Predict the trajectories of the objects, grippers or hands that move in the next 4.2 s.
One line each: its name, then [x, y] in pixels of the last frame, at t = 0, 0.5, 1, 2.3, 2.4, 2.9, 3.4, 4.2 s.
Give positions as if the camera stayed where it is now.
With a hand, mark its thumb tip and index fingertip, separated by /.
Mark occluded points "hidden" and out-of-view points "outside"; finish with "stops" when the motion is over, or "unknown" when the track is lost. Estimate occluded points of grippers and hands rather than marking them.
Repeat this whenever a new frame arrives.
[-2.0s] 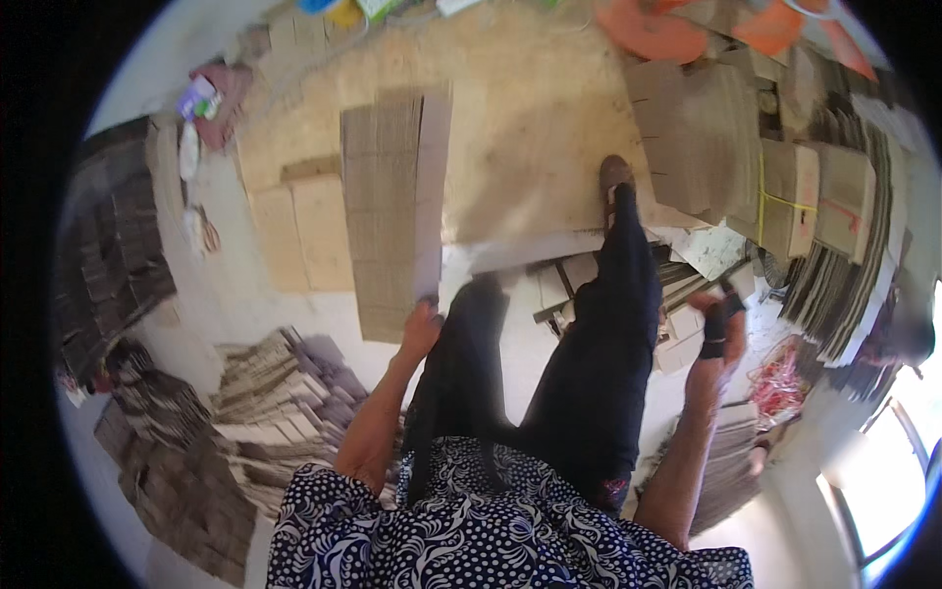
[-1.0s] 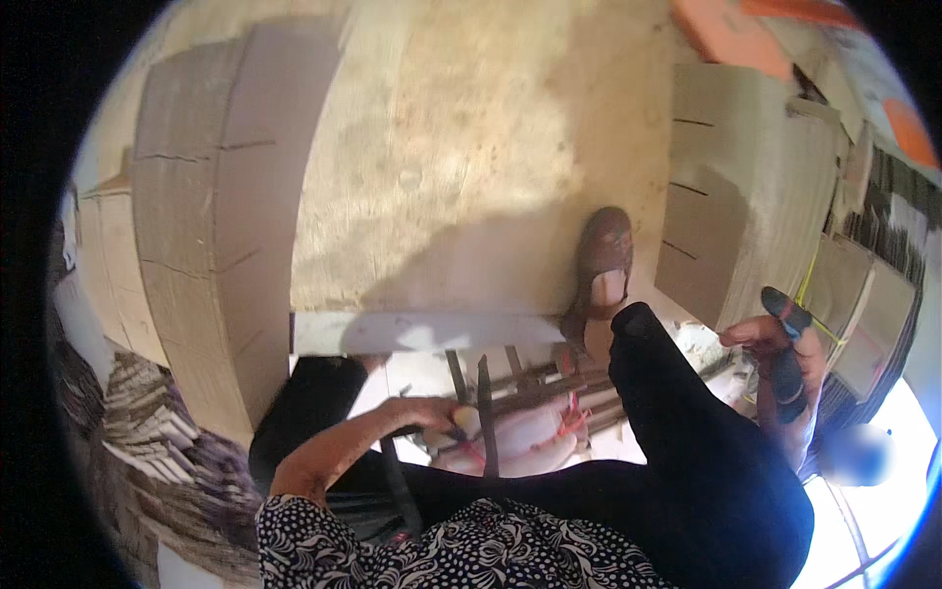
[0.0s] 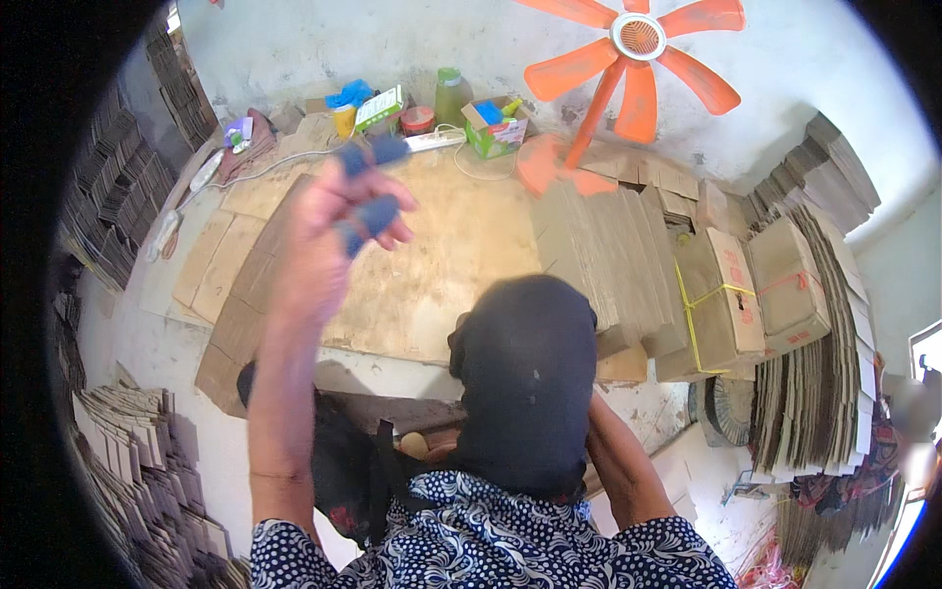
short slotted cardboard strip: hidden hidden hidden [447, 206] [425, 183] [368, 175] [385, 193] [409, 219]
long slotted cardboard strip: hidden hidden hidden hidden [317, 282] [331, 281] [351, 297] [400, 305]
left hand: [356, 166]/[400, 163] [536, 321]/[534, 303] [561, 334]/[564, 336] [320, 263]/[308, 242] [313, 258]/[304, 242] [339, 251]/[335, 250] [389, 254]/[388, 247] [396, 256]/[382, 239]
right hand: [543, 344]/[549, 323] [544, 200]/[554, 176] [563, 215]/[567, 206] [482, 208]/[489, 183] [464, 202]/[462, 174] [407, 200]/[399, 158] [434, 232]/[414, 194] [463, 223]/[457, 210]

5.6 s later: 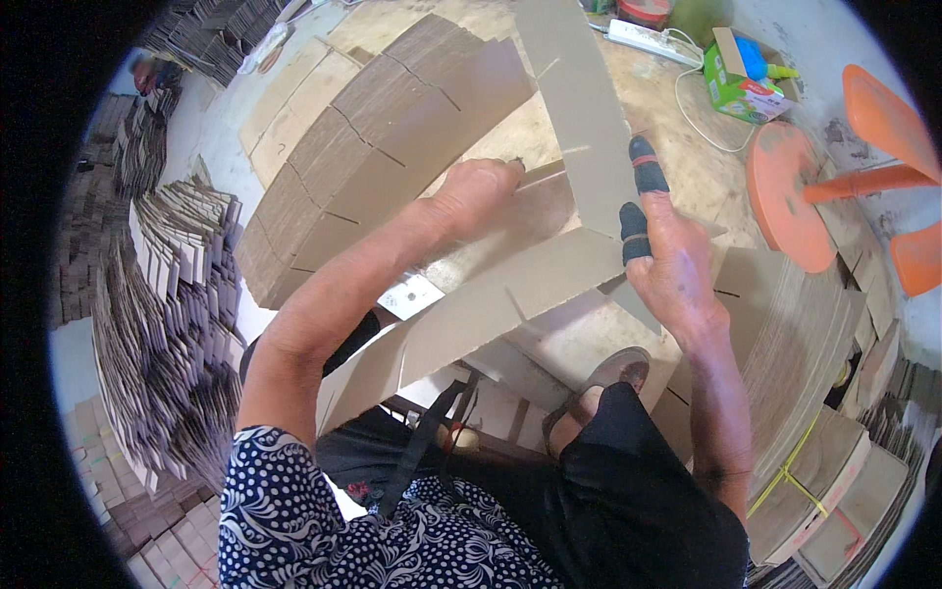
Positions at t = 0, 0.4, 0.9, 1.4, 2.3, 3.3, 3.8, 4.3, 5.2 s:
short slotted cardboard strip: [592, 140] [610, 147] [602, 189] [603, 166] [575, 151] [682, 156] stops
long slotted cardboard strip: [512, 299] [527, 291] [527, 281] [520, 291] [560, 314] [611, 253] [611, 253] [562, 297] [534, 345]
long slotted cardboard strip: [471, 221] [473, 239] [488, 222] [465, 230] [497, 246] [398, 441] stops
long slotted cardboard strip: hidden hidden hidden [420, 181] [489, 216] [522, 147] stops
short slotted cardboard strip: hidden hidden hidden hidden hidden hidden [739, 346] [607, 240] [521, 246]
left hand: [497, 193]/[502, 186] [521, 198]/[523, 191] [510, 156]/[499, 126] [424, 149]/[422, 140] [504, 156]/[521, 143] [472, 367]/[473, 326] [464, 349]/[466, 337] [494, 357]/[506, 338] [491, 364]/[500, 352]
right hand: [641, 233]/[641, 157] [652, 250]/[654, 176] [638, 220]/[634, 163] [636, 224]/[634, 161] [630, 232]/[609, 180] [731, 376]/[763, 344] [753, 398]/[774, 380] [668, 339]/[701, 282] [619, 308]/[593, 247]

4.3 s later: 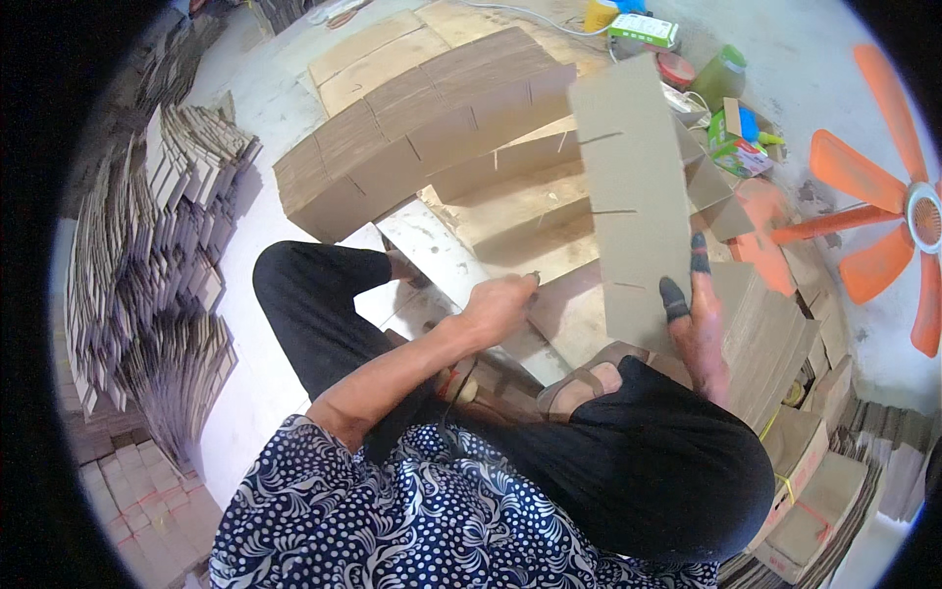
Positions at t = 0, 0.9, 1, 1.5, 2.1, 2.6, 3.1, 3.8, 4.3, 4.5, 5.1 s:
short slotted cardboard strip: [706, 184] [706, 184] [706, 184] [706, 184] [706, 184] [706, 184] [706, 184] [706, 184] [654, 200] [649, 193] [632, 173]
long slotted cardboard strip: [567, 277] [555, 291] [555, 291] [632, 244] [632, 244] [632, 244] [632, 244] [644, 259] [584, 283] [576, 286] [560, 292]
long slotted cardboard strip: [545, 230] [545, 230] [545, 230] [545, 230] [545, 230] [545, 230] [545, 230] [545, 230] [586, 258] [579, 256] [516, 248]
long slotted cardboard strip: [523, 162] [523, 162] [523, 162] [523, 162] [568, 135] [562, 156] [559, 158] [560, 171] [525, 194] [522, 196] [489, 205]
short slotted cardboard strip: [636, 203] [568, 203] [561, 204] [561, 206] [547, 199] [541, 212] [527, 216] [527, 221] [452, 250] [450, 245] [454, 251]
short slotted cardboard strip: hidden hidden hidden hidden hidden hidden hidden [698, 329] [729, 251] [633, 207] [567, 203]
left hand: [514, 302]/[527, 288] [511, 306]/[521, 297] [515, 308]/[525, 299] [520, 268]/[518, 230] [465, 187]/[470, 174] [471, 197]/[477, 189] [474, 190]/[480, 181] [586, 299]/[581, 290] [516, 297]/[519, 288] [513, 300]/[519, 290] [512, 309]/[516, 301]
right hand: [670, 283]/[697, 238] [631, 266]/[621, 212] [629, 271]/[615, 213] [622, 283]/[616, 227] [604, 295]/[596, 265] [598, 302]/[589, 274] [577, 286]/[562, 258] [692, 372]/[728, 348] [733, 336]/[755, 312] [682, 282]/[690, 248] [634, 245]/[605, 193]

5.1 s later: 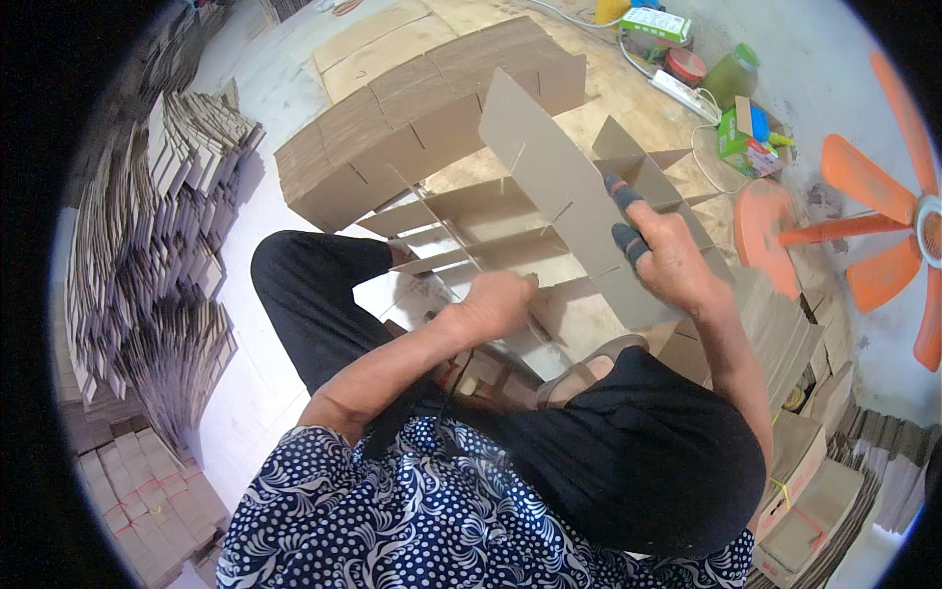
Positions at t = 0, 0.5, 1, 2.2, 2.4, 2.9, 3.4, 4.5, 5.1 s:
short slotted cardboard strip: [642, 171] [647, 180] [656, 194] [662, 214] [659, 210] [652, 199] [645, 189] hidden hidden
long slotted cardboard strip: [564, 289] [558, 287] [559, 294] [615, 286] [609, 288] [609, 277] [600, 276] hidden hidden
long slotted cardboard strip: [523, 246] [518, 244] [518, 249] [570, 232] [555, 235] [548, 235] [537, 236] hidden hidden
long slotted cardboard strip: [493, 197] [486, 201] [486, 205] [542, 181] [526, 183] [517, 184] [510, 184] hidden hidden
short slotted cardboard strip: [574, 199] [565, 196] [543, 214] [521, 222] [510, 221] [512, 221] [513, 220] hidden hidden
short slotted cardboard strip: hidden hidden hidden [755, 282] [673, 226] [639, 198] [589, 199] hidden hidden
left hand: [513, 303]/[518, 296] [514, 311]/[519, 300] [515, 319]/[521, 305] [577, 298]/[572, 287] [575, 298]/[573, 287] [571, 299]/[575, 291] [579, 302]/[576, 289] [422, 151]/[432, 142] [237, 278]/[227, 274]
right hand: [641, 244]/[614, 190] [630, 242]/[614, 195] [605, 268]/[595, 247] [761, 341]/[785, 323] [712, 274]/[725, 238] [691, 228]/[679, 209] [634, 249]/[623, 227] [684, 366]/[701, 344] [542, 314]/[543, 277]

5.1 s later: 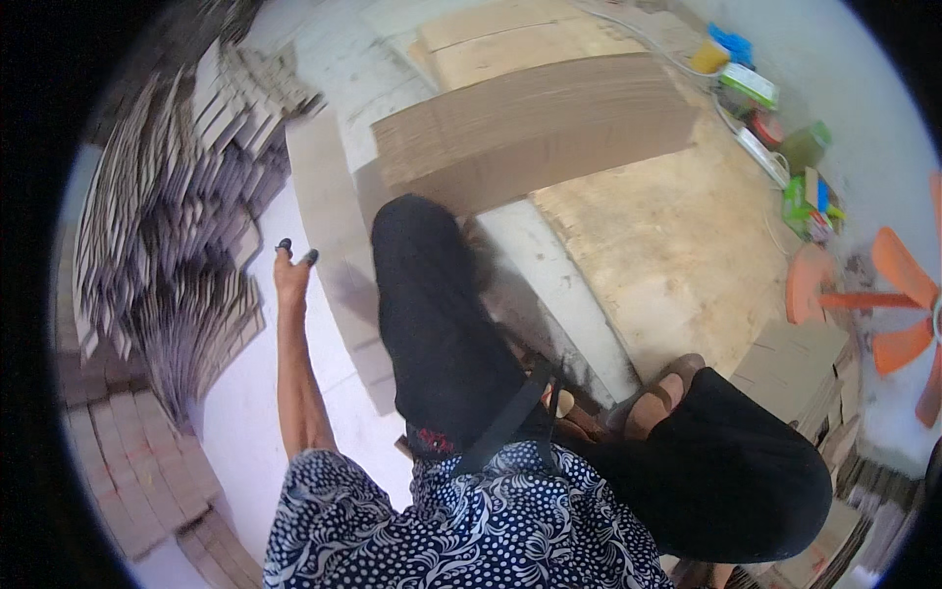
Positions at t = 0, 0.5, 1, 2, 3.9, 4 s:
short slotted cardboard strip: hidden [806, 388] [783, 253] [757, 156] [753, 216] [753, 216]
long slotted cardboard strip: hidden hidden hidden [633, 127] [665, 256] [665, 256]
left hand: [317, 246]/[304, 238] outside [708, 226]/[698, 202] [638, 94]/[639, 85] [661, 141]/[664, 117] [637, 120]/[644, 102]
right hand: [659, 353]/[669, 320] [760, 444]/[785, 431] [802, 296]/[820, 278] [776, 210]/[804, 182] [773, 272]/[786, 250] [769, 261]/[782, 238]

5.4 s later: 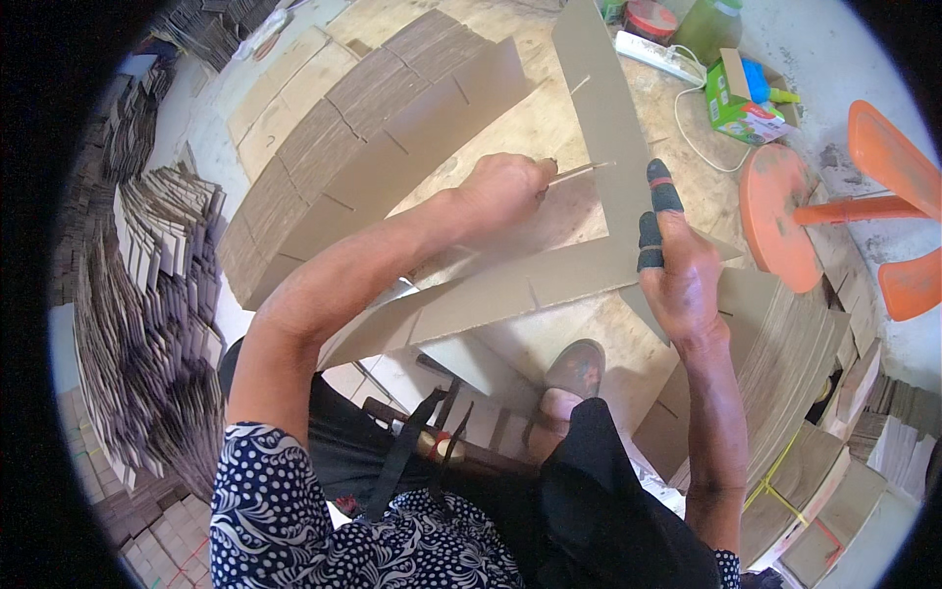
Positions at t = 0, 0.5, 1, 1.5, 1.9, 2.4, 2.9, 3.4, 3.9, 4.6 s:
short slotted cardboard strip: [615, 147] [583, 141] [579, 178] [593, 182] [589, 181] [560, 105] [569, 133] [697, 193] stops
long slotted cardboard strip: [515, 290] [513, 292] [507, 310] [490, 320] [508, 324] [524, 325] [503, 328] [590, 290] stops
long slotted cardboard strip: [471, 243] [479, 260] [509, 275] [487, 270] [493, 261] [507, 281] [486, 280] [565, 214] stops
long slotted cardboard strip: hidden hidden hidden [377, 150] [459, 213] [464, 219] [456, 246] [493, 159] stops
short slotted cardboard strip: hidden hidden hidden hidden hidden hidden hidden hidden [734, 356] [710, 275]
left hand: [532, 194]/[533, 185] [543, 209]/[544, 197] [545, 184]/[534, 149] [382, 123]/[373, 111] [448, 210]/[460, 199] [477, 195]/[488, 180] [498, 195]/[503, 178] [443, 346]/[451, 311] [471, 354]/[475, 326] [472, 358]/[487, 337]
right hand: [653, 249]/[653, 199] [634, 242]/[635, 176] [639, 242]/[629, 196] [628, 230]/[620, 175] [641, 234]/[645, 165] [625, 244]/[617, 176] [595, 222]/[584, 196] [739, 274]/[738, 254] [696, 409]/[727, 393] [711, 383]/[731, 363]

